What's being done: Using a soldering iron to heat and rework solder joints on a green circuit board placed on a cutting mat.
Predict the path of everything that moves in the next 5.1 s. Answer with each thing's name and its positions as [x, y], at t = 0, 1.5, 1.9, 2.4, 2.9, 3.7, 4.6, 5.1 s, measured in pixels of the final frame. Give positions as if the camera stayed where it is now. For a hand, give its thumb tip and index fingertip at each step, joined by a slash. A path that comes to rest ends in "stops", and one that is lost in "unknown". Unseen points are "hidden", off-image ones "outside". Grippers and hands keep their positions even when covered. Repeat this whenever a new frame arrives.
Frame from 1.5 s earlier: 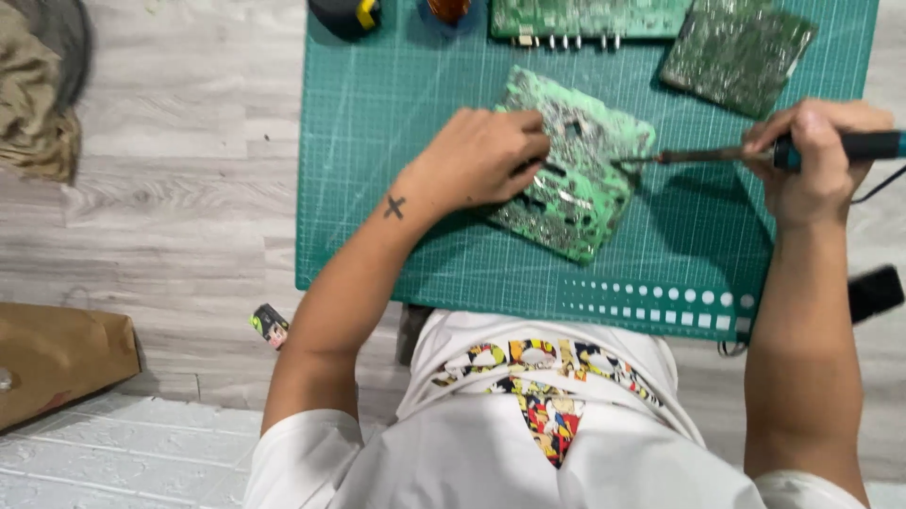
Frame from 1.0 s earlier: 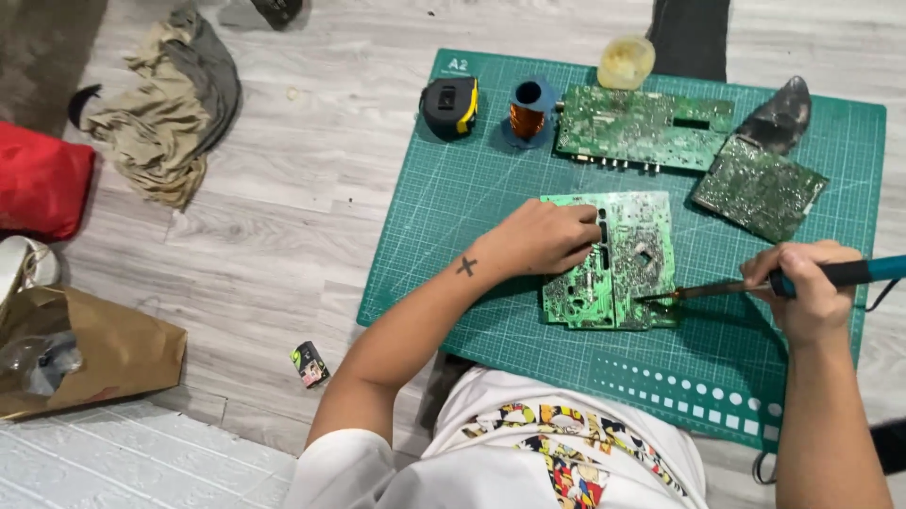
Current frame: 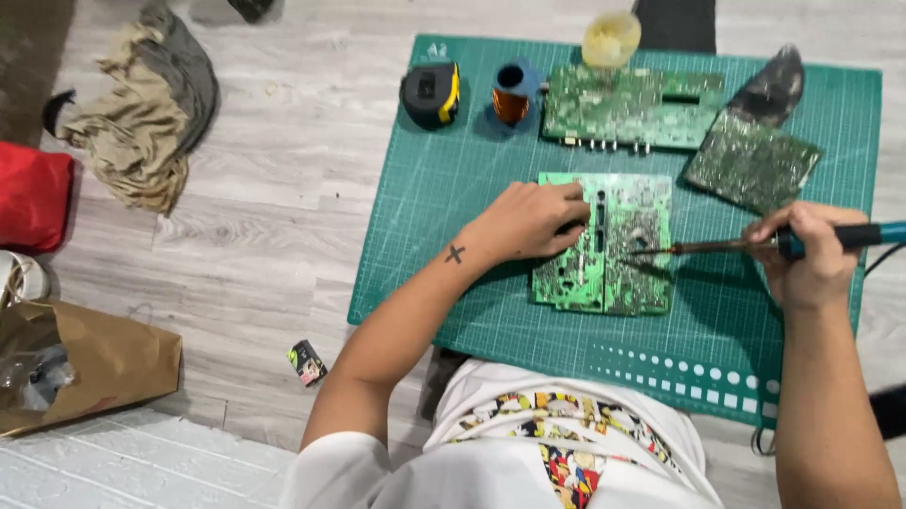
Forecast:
teal-handled soldering iron: [786, 242] [718, 241] stops
green cutting mat: [623, 212] [623, 212] [608, 210] [609, 204] [609, 201] [609, 201] [620, 200] [614, 196]
left hand: [580, 225]/[573, 222] [398, 198]/[420, 173] [371, 241]/[369, 223] [347, 248]/[360, 237] [359, 262]/[369, 254] [324, 307]/[336, 298] [393, 196]/[380, 186] [391, 193]/[380, 184]
right hand: [789, 208]/[756, 235] [846, 343]/[839, 322] [829, 368]/[837, 342] [850, 361]/[822, 333] [729, 434]/[732, 421] [626, 337]/[666, 341] unknown

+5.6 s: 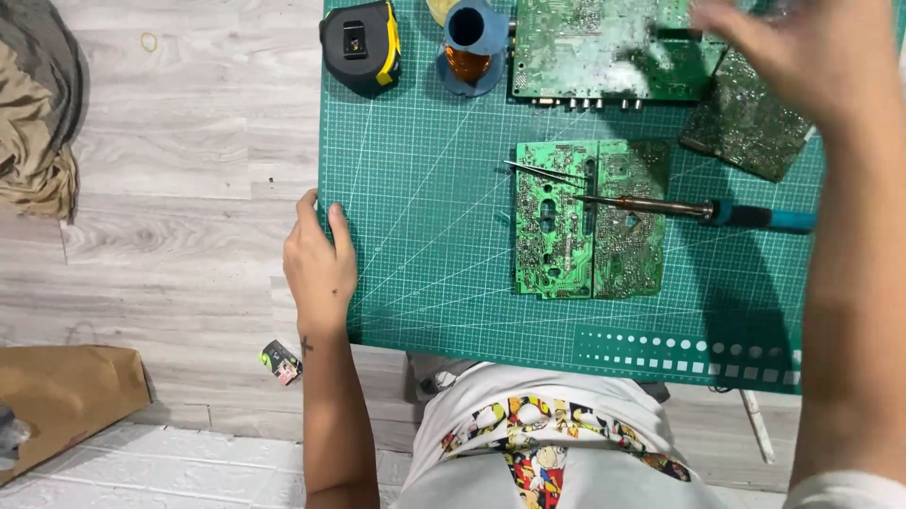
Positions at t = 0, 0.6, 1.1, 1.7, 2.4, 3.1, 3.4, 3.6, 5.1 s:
teal-handled soldering iron: [718, 212] [718, 212] [718, 212] [724, 210] [877, 137] [803, 177] [814, 173] [816, 172] [804, 174]
light green slotted circuit board: [590, 219] [590, 219] [590, 219] [590, 219] [600, 224] [598, 224] [597, 231] [595, 238] [596, 243]
metal tweezers: [548, 173] [548, 173] [548, 173] [577, 183] hidden hidden hidden hidden hidden
left hand: [331, 208]/[316, 193] [335, 218]/[313, 199] [337, 219]/[315, 201] [528, 183]/[570, 165] [555, 170]/[575, 173] [553, 178]/[572, 184] [570, 181]/[579, 185] [542, 186]/[585, 193] [589, 197]/[596, 189]

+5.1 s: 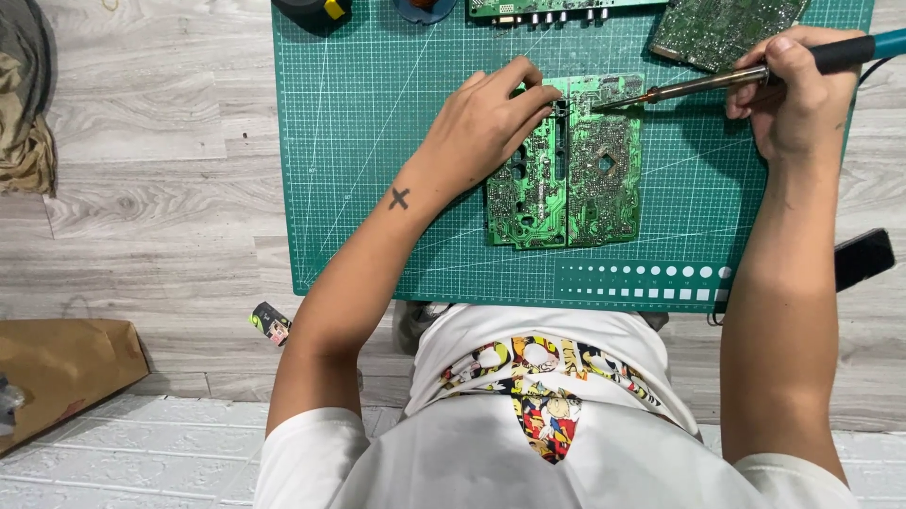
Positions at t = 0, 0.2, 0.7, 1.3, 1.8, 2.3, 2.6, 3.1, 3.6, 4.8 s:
left hand: [545, 103]/[551, 92] [544, 103]/[550, 92] [544, 105]/[553, 94] [544, 106]/[553, 93] [546, 106]/[552, 95] [544, 108]/[550, 97] [544, 109]/[551, 98] [540, 120]/[534, 111] stops

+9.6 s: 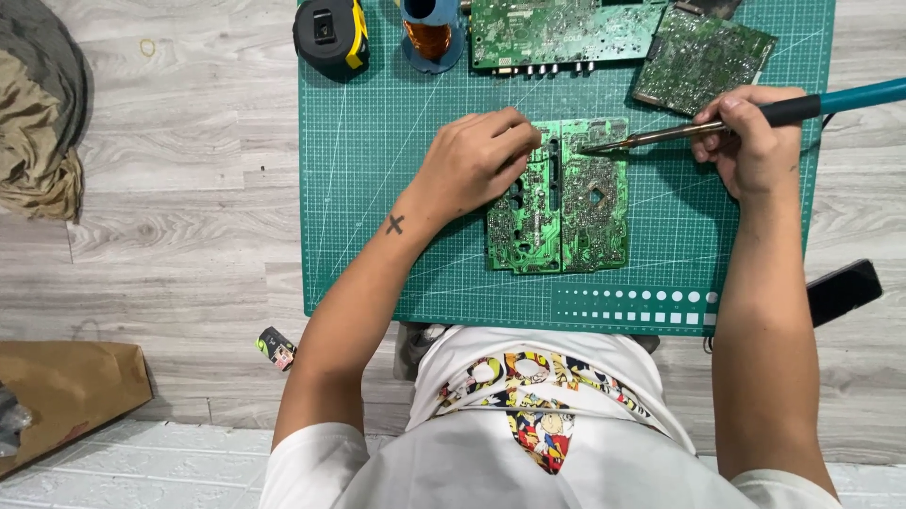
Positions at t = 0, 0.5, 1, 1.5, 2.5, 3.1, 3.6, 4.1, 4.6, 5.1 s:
right hand: [720, 99]/[704, 120] [719, 100]/[705, 119] [728, 95]/[711, 114] [728, 95]/[716, 118] [740, 90]/[727, 118] [735, 88]/[716, 113] [728, 90]/[709, 111] stops

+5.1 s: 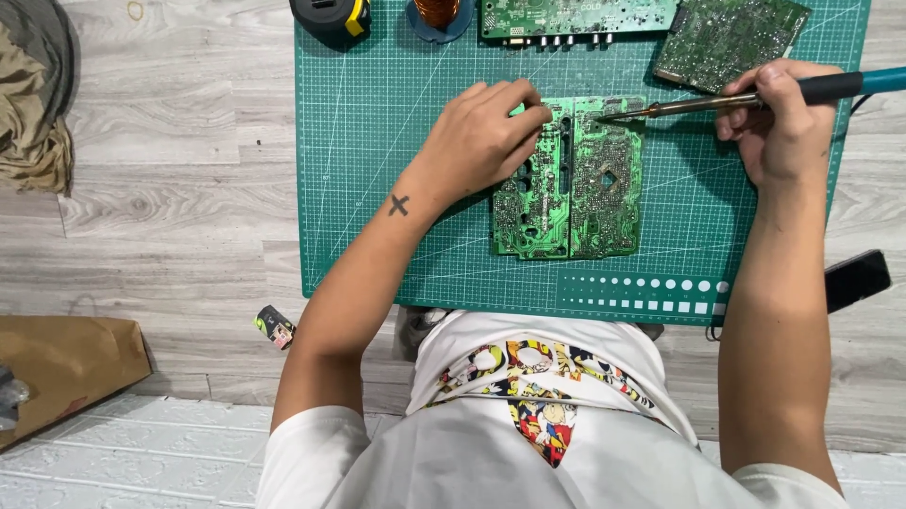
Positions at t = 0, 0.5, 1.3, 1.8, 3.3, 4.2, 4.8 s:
teal-handled soldering iron: [780, 95] [778, 94] [781, 93] [789, 93] [759, 102] [771, 97] [769, 96]
light green slotted circuit board: [568, 178] [568, 178] [549, 185] [565, 175] [565, 174] [537, 170] [537, 170]
left hand: [537, 129]/[540, 118] [527, 139]/[543, 123] [487, 150]/[478, 160] [474, 163]/[480, 179] [503, 122]/[500, 149] [536, 132]/[549, 110] [547, 136]/[546, 119]
right hand: [758, 70]/[736, 91] [755, 71]/[732, 91] [756, 70]/[731, 89] [763, 71]/[737, 90] [727, 82]/[703, 92] [743, 80]/[729, 100] [742, 79]/[726, 101]

